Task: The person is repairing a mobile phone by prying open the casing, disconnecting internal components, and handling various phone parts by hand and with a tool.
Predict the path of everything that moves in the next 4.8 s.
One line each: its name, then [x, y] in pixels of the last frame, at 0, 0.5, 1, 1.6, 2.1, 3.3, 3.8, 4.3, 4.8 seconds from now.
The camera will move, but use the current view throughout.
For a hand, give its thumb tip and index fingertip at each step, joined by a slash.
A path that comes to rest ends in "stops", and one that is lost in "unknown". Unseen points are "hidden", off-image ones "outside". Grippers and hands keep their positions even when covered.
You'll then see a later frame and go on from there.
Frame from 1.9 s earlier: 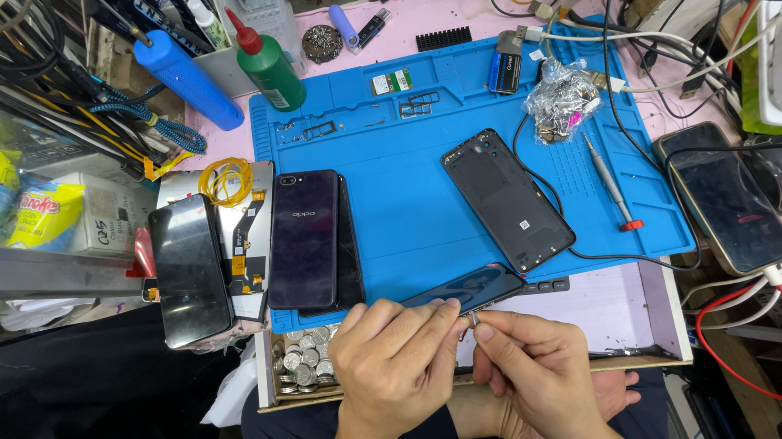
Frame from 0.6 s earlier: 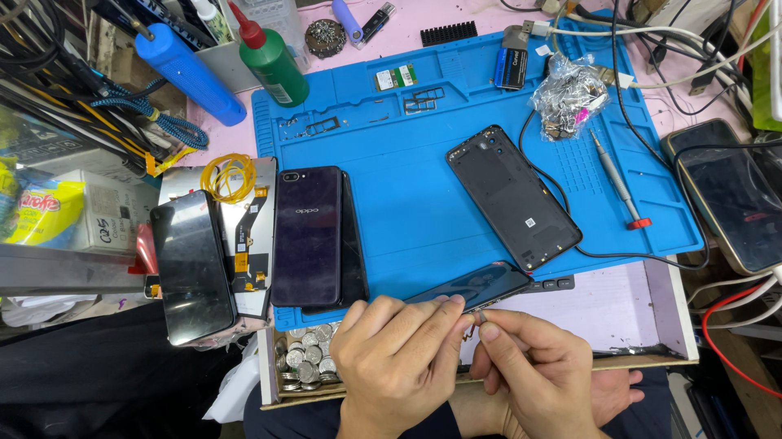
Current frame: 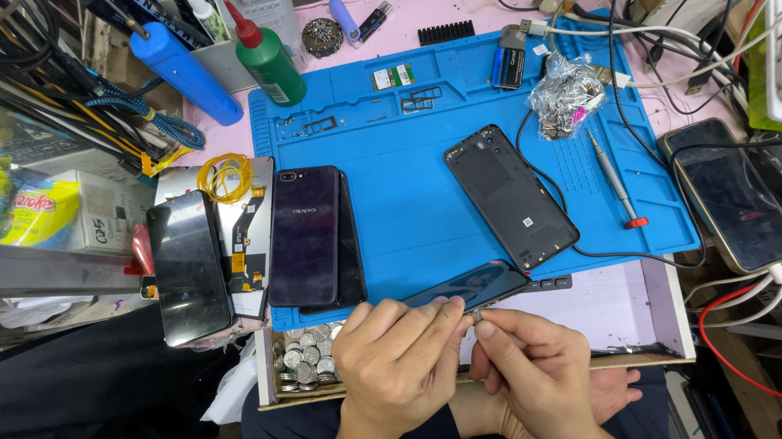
right hand: [488, 331]/[474, 314] [496, 329]/[477, 316] [496, 326]/[474, 317] [496, 326]/[475, 319] [497, 331]/[479, 310] [487, 333]/[478, 316] [490, 328]/[479, 327] stops

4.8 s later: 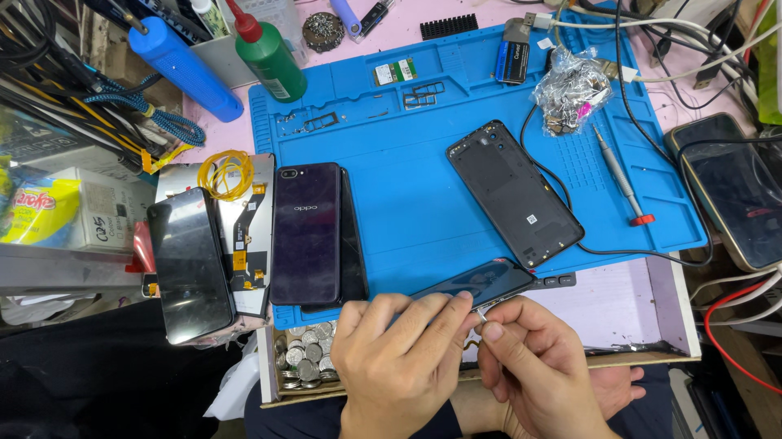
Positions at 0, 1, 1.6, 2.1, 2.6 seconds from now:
left hand: [475, 315]/[463, 291] [458, 314]/[462, 290] stops

